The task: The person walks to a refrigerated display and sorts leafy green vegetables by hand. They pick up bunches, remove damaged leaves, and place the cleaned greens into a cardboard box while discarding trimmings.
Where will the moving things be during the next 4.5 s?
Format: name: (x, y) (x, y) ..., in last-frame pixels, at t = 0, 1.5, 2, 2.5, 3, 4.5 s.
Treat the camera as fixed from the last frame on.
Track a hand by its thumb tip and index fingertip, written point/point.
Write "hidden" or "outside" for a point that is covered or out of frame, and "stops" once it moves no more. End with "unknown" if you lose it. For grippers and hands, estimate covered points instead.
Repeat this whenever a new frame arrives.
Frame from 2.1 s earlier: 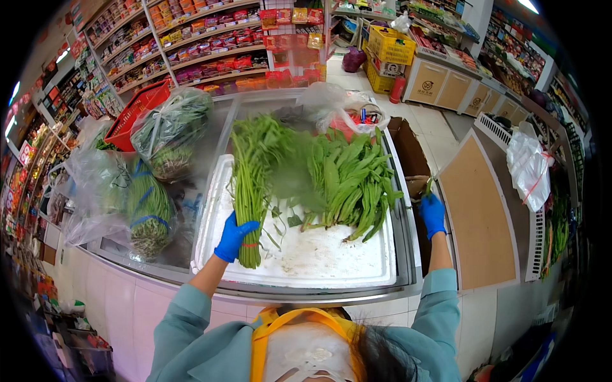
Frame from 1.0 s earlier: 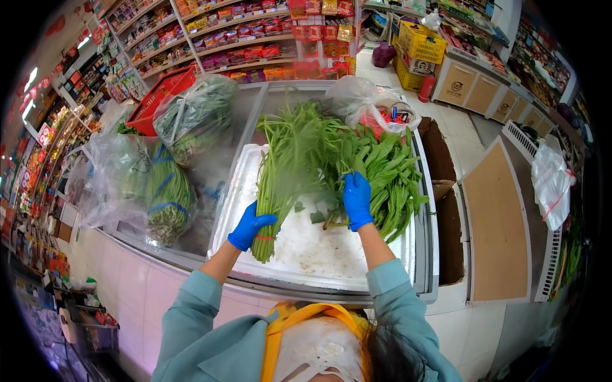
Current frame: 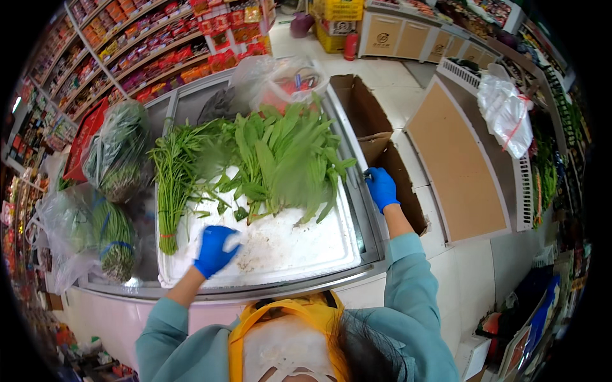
left hand: (236, 245)/(233, 234) (220, 223)/(229, 220) (217, 226)/(220, 219) (261, 227)/(259, 216) (261, 226)/(254, 217) (264, 213)/(268, 208)
right hand: (371, 178)/(371, 168) (240, 225)/(236, 221) (381, 192)/(385, 180) (286, 207)/(289, 201) (304, 177)/(303, 171) (274, 229)/(275, 225)

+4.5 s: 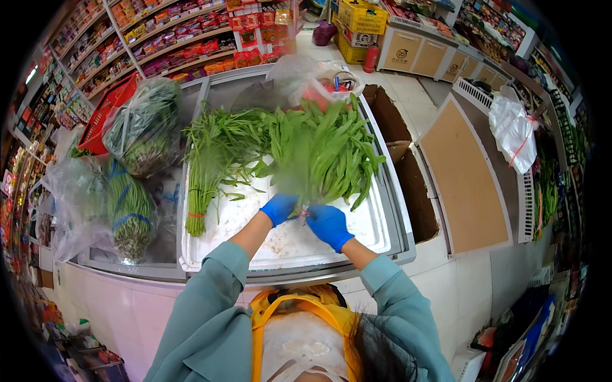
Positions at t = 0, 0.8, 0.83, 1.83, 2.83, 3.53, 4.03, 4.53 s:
red rubber band: (305, 213) hidden hidden (349, 232) stops
long-leaf lettuce head: (296, 167) (322, 167) (318, 167) (320, 173) (319, 184) (332, 181) (324, 179) (306, 166)
left hand: (295, 203)/(299, 199) (312, 201)/(319, 194) (309, 201)/(316, 193) (309, 212)/(314, 205) (322, 242)/(330, 230) (328, 210)/(332, 210) (321, 207)/(325, 204) (312, 213)/(319, 209)
right hand: (310, 216)/(311, 212) (334, 223)/(331, 210) (336, 223)/(332, 210) (359, 232)/(357, 231) (336, 200)/(332, 185) (372, 183)/(370, 178) (337, 228)/(334, 214) (315, 228)/(307, 223)

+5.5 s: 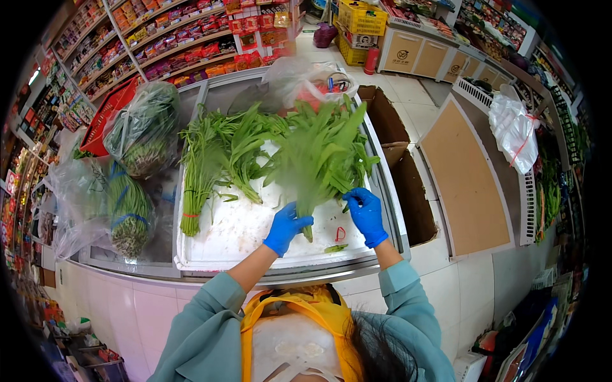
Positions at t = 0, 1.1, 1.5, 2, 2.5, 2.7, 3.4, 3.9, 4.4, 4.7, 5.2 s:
long-leaf lettuce head: (311, 172) (341, 201) (348, 202) (358, 195) (345, 179) (364, 185) (352, 191) stops
long-leaf lettuce head: (242, 158) (242, 158) (242, 158) (242, 158) (242, 158) (242, 158) (295, 156) (288, 170) (284, 166) (286, 166) (303, 181)
single lettuce leaf: hidden hidden hidden hidden hidden hidden hidden hidden (325, 164) (409, 176) hidden
left hand: (311, 222)/(308, 207) (309, 223)/(310, 208) (304, 217)/(310, 207) (309, 204)/(313, 201) (324, 205)/(314, 190) (344, 221)/(339, 202) (293, 207)/(296, 199) (293, 223)/(300, 212) (295, 210)/(299, 201) (297, 203)/(302, 192) (303, 229)/(315, 230)
right hand: (349, 200)/(348, 196) (340, 186)/(342, 179) (345, 199)/(340, 191) (356, 175)/(349, 176) (396, 187)/(393, 183) (340, 209)/(338, 204) (302, 212)/(300, 206) (296, 217)/(296, 209) (309, 215)/(315, 211) (371, 199)/(371, 195) (324, 218)/(311, 215)

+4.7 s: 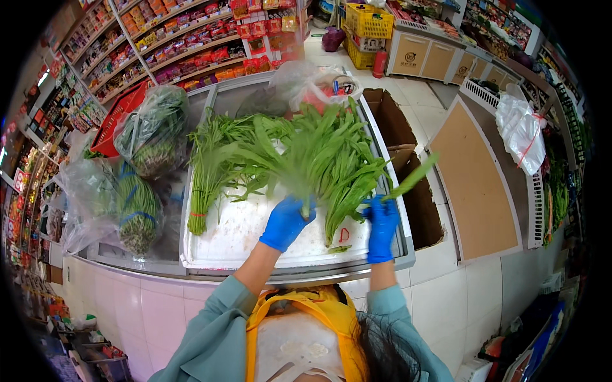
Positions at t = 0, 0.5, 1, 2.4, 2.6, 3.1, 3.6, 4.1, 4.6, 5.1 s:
water spinach bundle with red band: (208, 170) (208, 170) (208, 170) (208, 170) (208, 170) (208, 170) (203, 171) (230, 169) stops
long-leaf lettuce head: (292, 167) (307, 182) (299, 179) (304, 180) (281, 172) (274, 173) stops
long-leaf lettuce head: hidden hidden hidden hidden (322, 165) (320, 164) (325, 170) (314, 167) (318, 173) (329, 175)
left hand: (301, 203)/(306, 193) (306, 229)/(318, 230) (297, 222)/(303, 214) (294, 220)/(303, 221) (279, 210)/(269, 200) (318, 197)/(319, 196) (215, 202)/(192, 189) (255, 199)/(233, 185) (313, 192)/(314, 184) (274, 164)/(275, 149)
right hand: (374, 200)/(375, 197) (328, 218)/(316, 216) (310, 206)/(314, 187) (308, 222)/(314, 215) (309, 228)/(314, 219) (326, 213)/(326, 206) (319, 206)/(318, 201) (316, 215)/(323, 204) (316, 219)/(327, 205) (326, 229)/(319, 220)

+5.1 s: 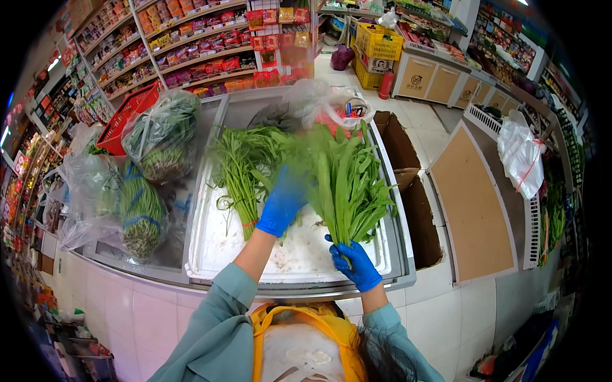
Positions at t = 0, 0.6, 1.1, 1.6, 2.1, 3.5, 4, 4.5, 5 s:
long-leaf lettuce head: (342, 196) (398, 197) (428, 194) (470, 224) (453, 205) (370, 208) (372, 205) (371, 208) (369, 219)
long-leaf lettuce head: hidden hidden hidden hidden hidden (319, 176) (313, 173) (314, 195) (303, 200)
single lettuce leaf: hidden (361, 208) (403, 214) (424, 229) hidden hidden hidden hidden hidden
left hand: (290, 181)/(291, 165) (339, 174)/(342, 163) (401, 218)/(394, 215) (411, 221)/(399, 222) (425, 226)/(422, 211) (311, 193)/(314, 193) (278, 193)/(288, 195) (311, 232)/(310, 226) (308, 232)/(305, 218)
right hand: (337, 248)/(329, 238) (393, 250)/(385, 241) (423, 240)/(414, 232) (454, 236)/(448, 227) (436, 236)/(427, 229) (352, 251)/(359, 241) (347, 243)/(355, 233) (350, 247)/(354, 237) (327, 253)/(329, 240)

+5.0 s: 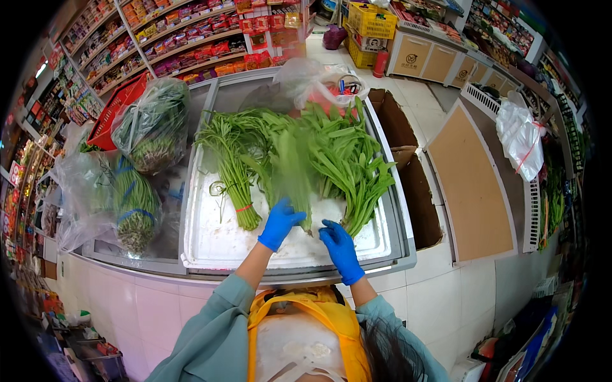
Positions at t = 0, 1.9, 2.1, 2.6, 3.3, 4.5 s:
long-leaf lettuce head: (271, 177) (274, 173) (266, 170) (264, 173) (264, 174) (194, 203)
long-leaf lettuce head: (296, 181) (291, 172) (288, 178) (303, 173) (293, 189) (298, 200)
left hand: (303, 214)/(299, 200) (276, 210)/(272, 200) (265, 206)/(268, 197) (290, 217)/(273, 204) (281, 218)/(275, 209) (205, 242)/(207, 233)
right hand: (323, 236)/(325, 222) (322, 234)/(323, 222) (302, 231)/(310, 216) (313, 219)/(310, 213) (312, 226)/(321, 210) (228, 236)/(228, 232)

